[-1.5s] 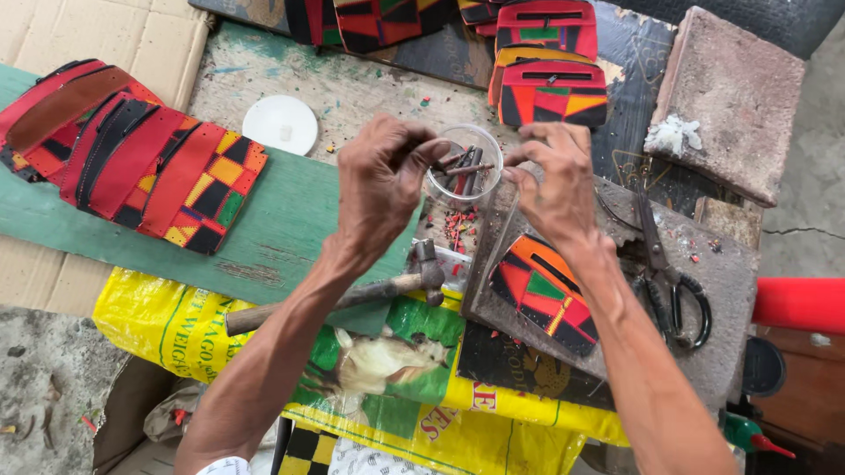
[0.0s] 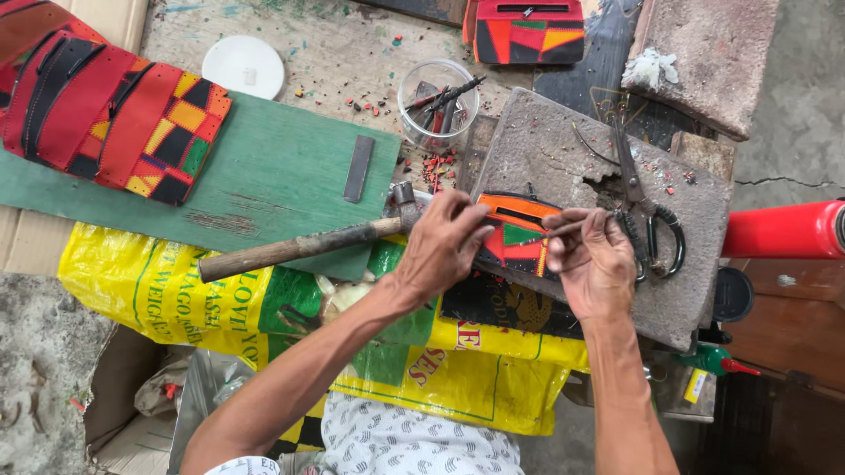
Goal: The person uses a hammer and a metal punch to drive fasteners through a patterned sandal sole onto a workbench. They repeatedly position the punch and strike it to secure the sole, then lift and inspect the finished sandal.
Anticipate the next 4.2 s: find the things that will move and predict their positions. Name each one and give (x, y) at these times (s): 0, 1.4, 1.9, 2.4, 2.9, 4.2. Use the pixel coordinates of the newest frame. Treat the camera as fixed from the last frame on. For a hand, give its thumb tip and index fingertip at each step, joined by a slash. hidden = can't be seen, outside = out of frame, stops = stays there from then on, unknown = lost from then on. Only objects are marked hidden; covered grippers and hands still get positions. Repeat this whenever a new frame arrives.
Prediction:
patterned leather piece with orange band: (520, 234) (508, 244) (505, 243) (531, 244) stops
wooden-handled hammer: (317, 243) (317, 243) (317, 243) (322, 242) (395, 219) (537, 186)
brownish metal punch: (565, 230) (531, 203) (525, 203) (522, 203) (524, 202) (521, 192)
left hand: (490, 234)/(486, 205) (490, 284)/(486, 228) (487, 285)/(484, 230) (383, 248)/(378, 206) (397, 238)/(376, 229) (512, 210)/(477, 198)
right hand: (598, 218)/(576, 221) (520, 196)/(515, 204) (512, 197)/(510, 205) (503, 200)/(508, 206) stops

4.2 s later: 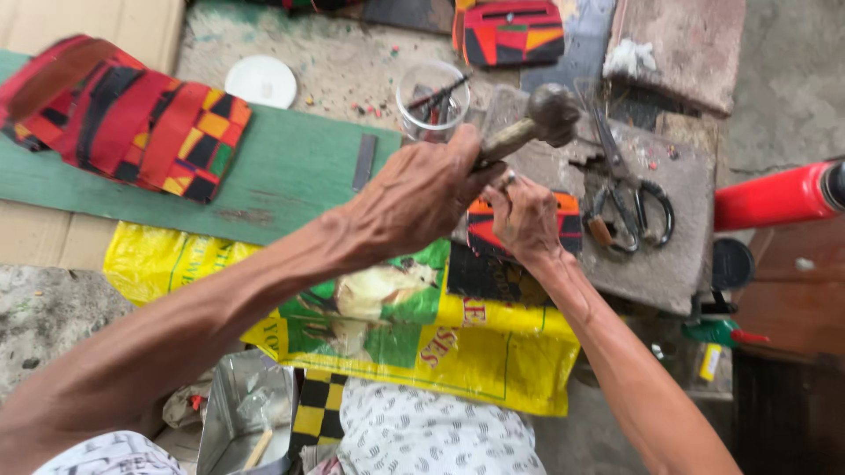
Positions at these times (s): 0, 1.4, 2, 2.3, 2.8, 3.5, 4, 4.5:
patterned leather piece with orange band: (524, 227) (510, 237) (494, 245) (471, 242) (209, 147) (180, 145) stops
wooden-handled hammer: (495, 145) (321, 214) stops
brownish metal punch: (506, 183) (491, 190) (499, 197) (503, 200) (509, 204) (499, 170) (425, 74) hidden
patterned leather piece with red zipper band: (512, 34) (512, 34) (512, 34) (512, 34) (512, 34) (512, 34) (512, 34) (524, 48)
left hand: (486, 180)/(457, 175) (454, 274)/(449, 265) (482, 225)/(480, 199) (459, 225)/(459, 198) (231, 149)/(175, 111) (337, 118)/(323, 96) (411, 106)/(404, 90) (495, 54)/(503, 16)
right hand: (487, 192)/(495, 197) (486, 181)/(486, 190) (525, 173)/(502, 183) (501, 159)/(483, 169) (526, 186)/(518, 200) (492, 181)/(490, 192) (479, 131)/(475, 126) (510, 163)/(507, 158)

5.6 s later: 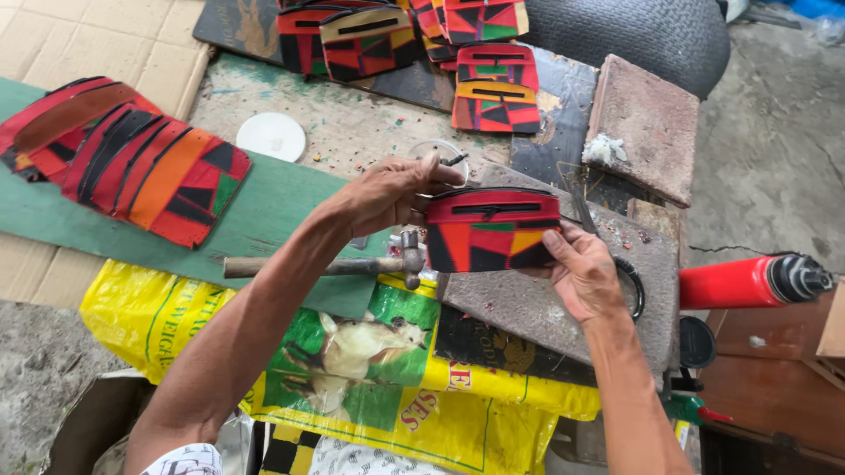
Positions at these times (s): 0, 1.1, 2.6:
patterned leather piece with red zipper band: (492, 231) (463, 278) (517, 297)
left hand: (433, 164)/(459, 184) (468, 273)/(490, 273) (477, 318)/(512, 301)
right hand: (550, 234)/(534, 223) (498, 264)/(498, 242) (558, 300)/(535, 272)

